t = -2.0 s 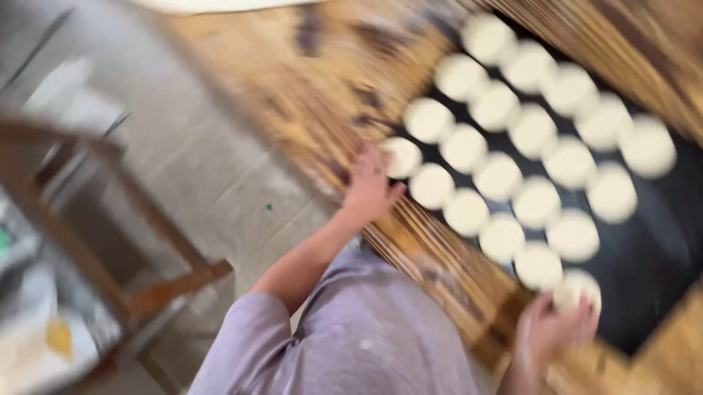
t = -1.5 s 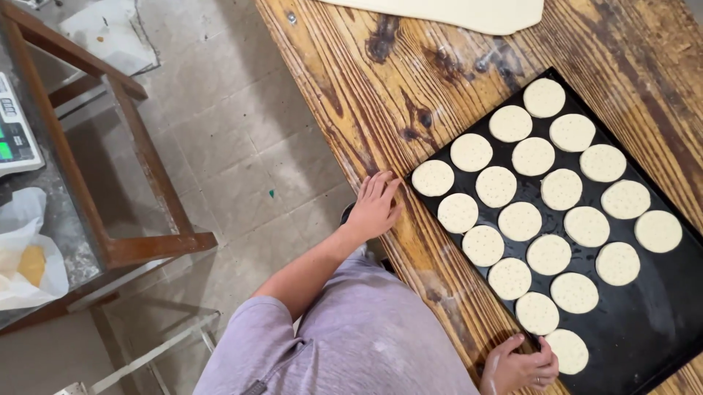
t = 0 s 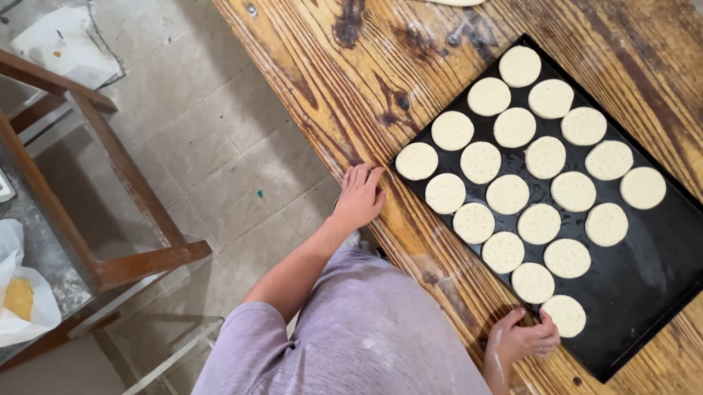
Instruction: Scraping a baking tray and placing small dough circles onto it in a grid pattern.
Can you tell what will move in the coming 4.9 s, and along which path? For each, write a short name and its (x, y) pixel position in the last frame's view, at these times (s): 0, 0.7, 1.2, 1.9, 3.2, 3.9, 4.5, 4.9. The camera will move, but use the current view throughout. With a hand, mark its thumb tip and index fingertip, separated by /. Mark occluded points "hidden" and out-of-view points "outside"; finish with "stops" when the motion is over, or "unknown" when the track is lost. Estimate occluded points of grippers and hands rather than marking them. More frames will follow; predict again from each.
left hand: (383, 191)/(382, 170) (460, 237)/(477, 208) (478, 269)/(498, 254) (454, 211)/(442, 158) (482, 101)/(524, 60) (468, 217)/(459, 159) (463, 225)/(472, 199) (477, 239)/(486, 218)
right hand: (528, 310)/(540, 315) (571, 332)/(593, 331) (561, 321)/(588, 327) (523, 297)/(550, 294) (501, 303)/(513, 304) (494, 306)/(510, 307) (501, 267)/(521, 254) (559, 321)/(582, 326)

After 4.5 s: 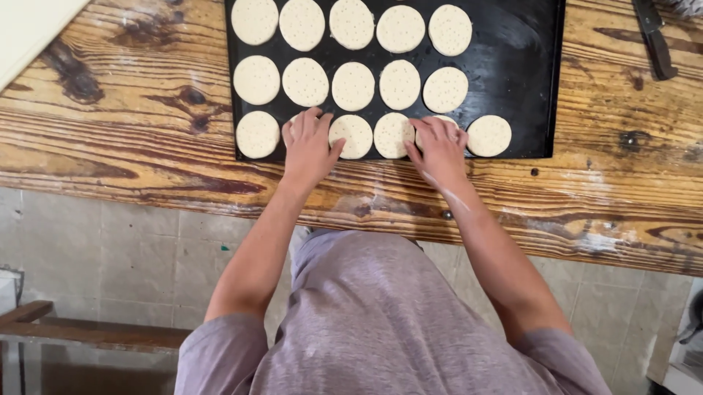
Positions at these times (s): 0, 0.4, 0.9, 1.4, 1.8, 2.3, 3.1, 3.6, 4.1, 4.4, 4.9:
left hand: (345, 145)/(331, 118) (362, 147)/(354, 123) (365, 142)/(361, 120) (391, 139)/(382, 114) (397, 142)/(386, 115) (405, 145)/(401, 115) (270, 177)/(265, 162) (426, 148)/(425, 124) (440, 132)/(444, 122) (429, 135)/(443, 122) (467, 156)/(469, 141)
right hand: (405, 146)/(410, 121) (488, 139)/(507, 125) (478, 127)/(488, 109) (446, 133)/(458, 122) (449, 135)/(455, 118) (495, 134)/(502, 121) (516, 146)/(517, 136) (481, 134)/(497, 115) (488, 130)/(503, 119) (498, 128)/(501, 115) (439, 88)/(460, 73)

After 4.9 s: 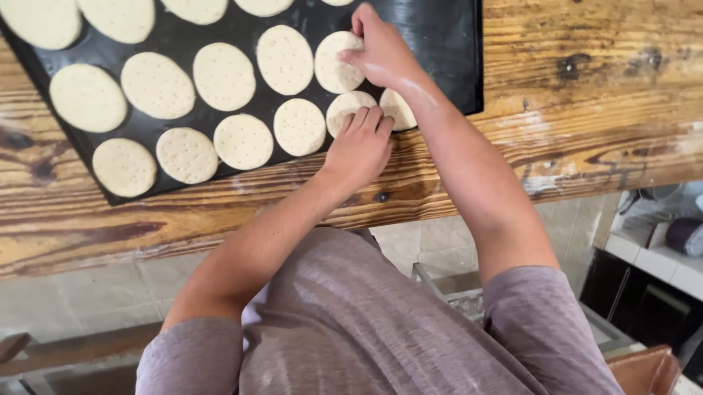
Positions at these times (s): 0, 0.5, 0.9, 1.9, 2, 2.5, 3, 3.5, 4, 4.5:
dough circle: (339, 61) (472, 78) (451, 94) (461, 92) stops
dough circle: (337, 2) hidden hidden (335, 9) (340, 20) (354, 54) stops
left hand: (387, 142)/(387, 122) (405, 116)/(418, 81) (395, 112)/(406, 77) (293, 75)/(284, 49) (289, 81)/(281, 54) (230, 126)/(217, 99) (163, 186)/(147, 169) (138, 229)/(120, 210) (74, 314)/(66, 305) (147, 218)/(82, 167)
right hand: (341, 56)/(361, 33) (484, 64)/(469, 59) (453, 94)/(445, 70) outside (334, 15)/(349, 9) outside unknown

